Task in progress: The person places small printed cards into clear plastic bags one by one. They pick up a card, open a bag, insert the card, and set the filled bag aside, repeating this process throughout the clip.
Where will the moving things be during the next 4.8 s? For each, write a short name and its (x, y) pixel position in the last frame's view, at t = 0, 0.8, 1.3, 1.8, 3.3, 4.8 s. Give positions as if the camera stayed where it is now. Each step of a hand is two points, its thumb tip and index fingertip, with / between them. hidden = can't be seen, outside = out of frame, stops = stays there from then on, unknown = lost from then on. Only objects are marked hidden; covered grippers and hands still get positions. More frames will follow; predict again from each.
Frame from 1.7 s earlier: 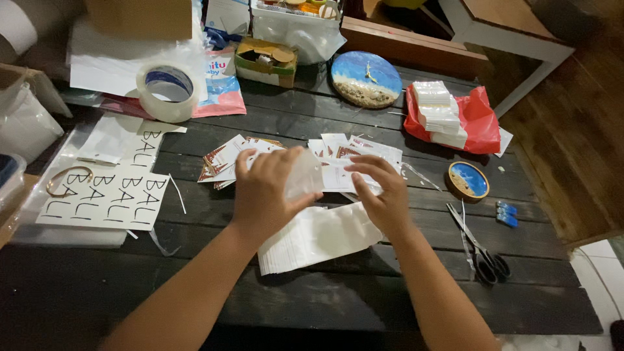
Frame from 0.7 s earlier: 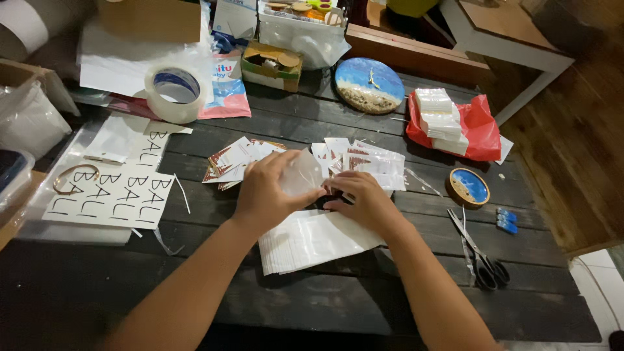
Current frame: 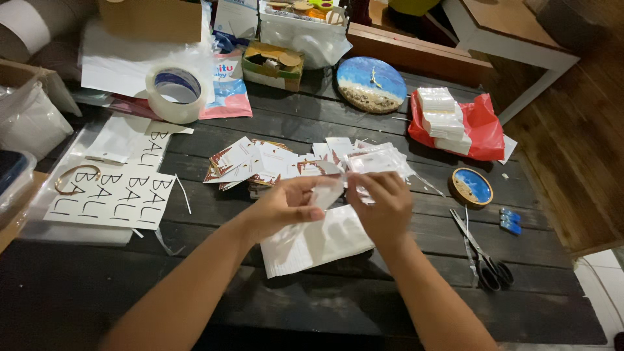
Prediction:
clear plastic bag: (317, 196) (307, 196) (308, 186) (305, 183) (319, 194) (323, 199)
white card with red-brown print: (355, 182) (349, 195) (341, 179) (344, 177) (336, 191) (325, 199)
left hand: (329, 212)/(339, 179) (322, 211)/(323, 186) (322, 203)/(317, 171) (322, 206)/(312, 160) (323, 219)/(321, 176) (328, 221)/(326, 176)
right hand: (353, 178)/(352, 175) (338, 211)/(336, 191) (340, 204)/(340, 184) (351, 192)/(353, 160) (335, 208)/(341, 167) (338, 200)/(336, 189)

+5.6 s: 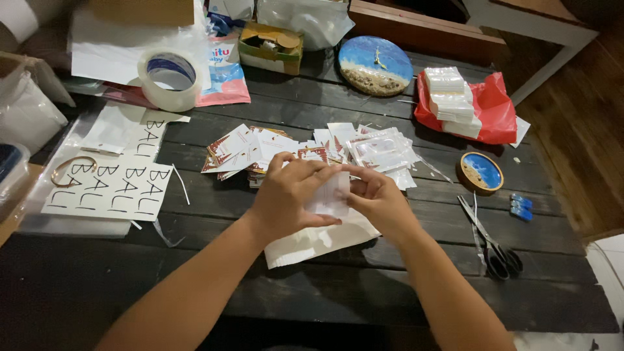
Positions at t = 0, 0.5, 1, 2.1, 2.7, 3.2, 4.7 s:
clear plastic bag: (328, 194) (332, 199) (380, 144) (372, 148) stops
white card with red-brown print: (328, 194) (332, 199) (373, 143) (365, 147) stops
clear plastic bag: hidden hidden (347, 219) (339, 180) (325, 193) (324, 190) (318, 187)
left hand: (339, 224)/(339, 169) (344, 230)/(345, 175) (322, 180)/(301, 134) (313, 160)/(304, 158) (316, 178)/(318, 176) (321, 177)/(318, 165) (323, 193)/(311, 203)
right hand: (341, 198)/(339, 169) (334, 203)/(340, 176) (413, 145)/(420, 136) (350, 187)/(356, 176) (345, 181)/(353, 146) (350, 186)/(348, 177) (331, 193)/(333, 196)

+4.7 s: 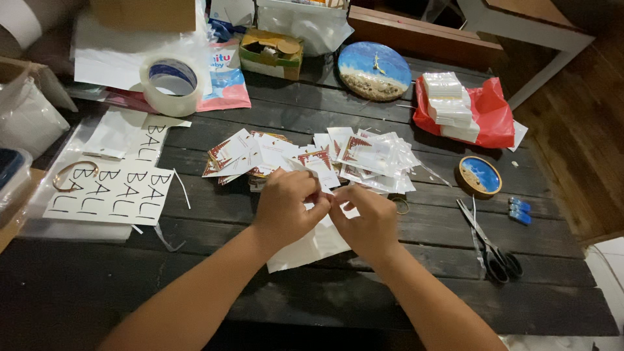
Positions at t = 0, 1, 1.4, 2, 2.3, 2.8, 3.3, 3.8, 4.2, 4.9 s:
clear plastic bag: (320, 190) (320, 190) (322, 192) (322, 200) (323, 200) (285, 154) (285, 157) (286, 186) (291, 191) (291, 194)
white card with red-brown print: (321, 167) (321, 167) (321, 167) (321, 167) (321, 167) (314, 173) (317, 168) (327, 166) (338, 178) (335, 181)
left hand: (325, 196)/(313, 206) (329, 220)/(326, 155) (330, 215)/(334, 165) (329, 226)/(337, 174) (331, 221)/(334, 178) (310, 166)/(284, 135) (309, 162)/(287, 139) (312, 150)/(314, 164) (310, 160)/(315, 185) (322, 172)/(322, 179)
right hand: (332, 197)/(334, 200) (340, 193)/(333, 178) (339, 200)/(333, 182) (332, 205)/(326, 195) (335, 207)/(335, 199) (340, 184)/(333, 165) (333, 188)/(329, 179) (355, 170)/(342, 169) (359, 178)/(355, 164) (332, 200)/(333, 177)

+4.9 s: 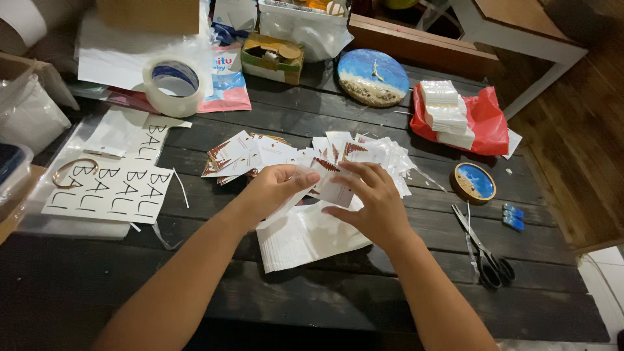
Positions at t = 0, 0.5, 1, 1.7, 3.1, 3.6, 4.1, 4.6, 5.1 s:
clear plastic bag: (291, 195) (296, 174) (302, 175) (307, 185) (311, 170) (322, 186) (324, 192) (331, 202) (329, 204)
white card with red-brown print: (333, 182) (349, 162) (340, 171) (335, 180) (321, 167) (327, 185) (324, 192) (331, 202) (329, 204)
left hand: (321, 175)/(320, 182) (320, 179)/(309, 160) (321, 200)/(310, 153) (322, 204)/(319, 162) (322, 196)/(307, 147) (327, 209)/(320, 162) (329, 215)/(327, 166) (338, 228)/(338, 172) (337, 232)/(341, 177)
right hand: (330, 202)/(331, 180) (348, 181)/(358, 152) (350, 183)/(351, 155) (351, 185)/(341, 173) (354, 180)/(350, 158) (351, 188)/(346, 171) (343, 195)/(339, 185) (339, 201)/(339, 176) (338, 203)/(339, 175)

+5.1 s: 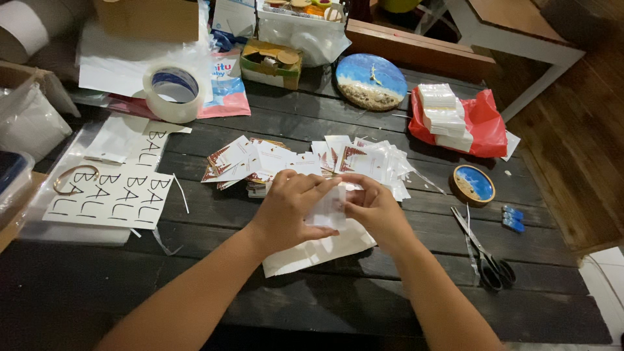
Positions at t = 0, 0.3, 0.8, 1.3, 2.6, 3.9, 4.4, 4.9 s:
clear plastic bag: (327, 207) (333, 214) (328, 193) (377, 158) (371, 160) stops
white card with red-brown print: (327, 207) (333, 214) (328, 193) (370, 156) (364, 157) stops
clear plastic bag: hidden hidden hidden (343, 224) (333, 221) (319, 172) (313, 175) (312, 178)
left hand: (335, 235)/(339, 180) (340, 244)/(345, 193) (339, 226)/(329, 163) (313, 180)/(300, 155) (303, 172)/(297, 165) (322, 195)/(313, 192) (328, 201)/(320, 203) (321, 205)/(314, 212)
right hand: (335, 205)/(337, 178) (327, 213)/(337, 187) (346, 190)/(344, 179) (409, 162)/(411, 155) (338, 211)/(335, 200) (355, 184)/(357, 180) (327, 203)/(331, 199) (326, 199)/(327, 201)

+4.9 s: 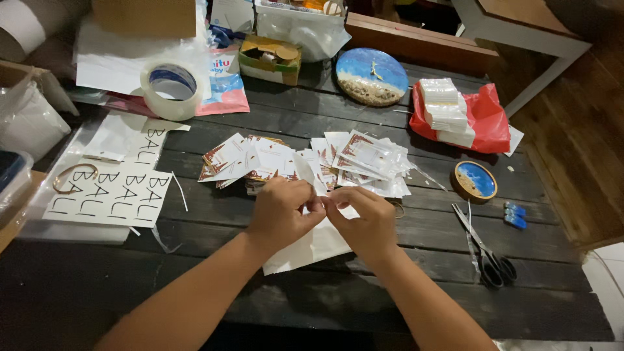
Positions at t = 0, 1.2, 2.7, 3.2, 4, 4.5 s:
clear plastic bag: (311, 175) (322, 195) (293, 169) (293, 171) (290, 203) (293, 190)
white card with red-brown print: hidden hidden (318, 174) (319, 172) (330, 169) (331, 176)
left hand: (321, 202)/(314, 209) (327, 217)/(326, 169) (315, 181)/(290, 151) (320, 183)/(293, 154) (321, 185)/(331, 169) (317, 185)/(319, 176)
right hand: (325, 197)/(326, 198) (342, 199)/(332, 188) (327, 193)/(319, 169) (320, 197)/(314, 188) (325, 186)/(324, 181) (325, 193)/(323, 180)

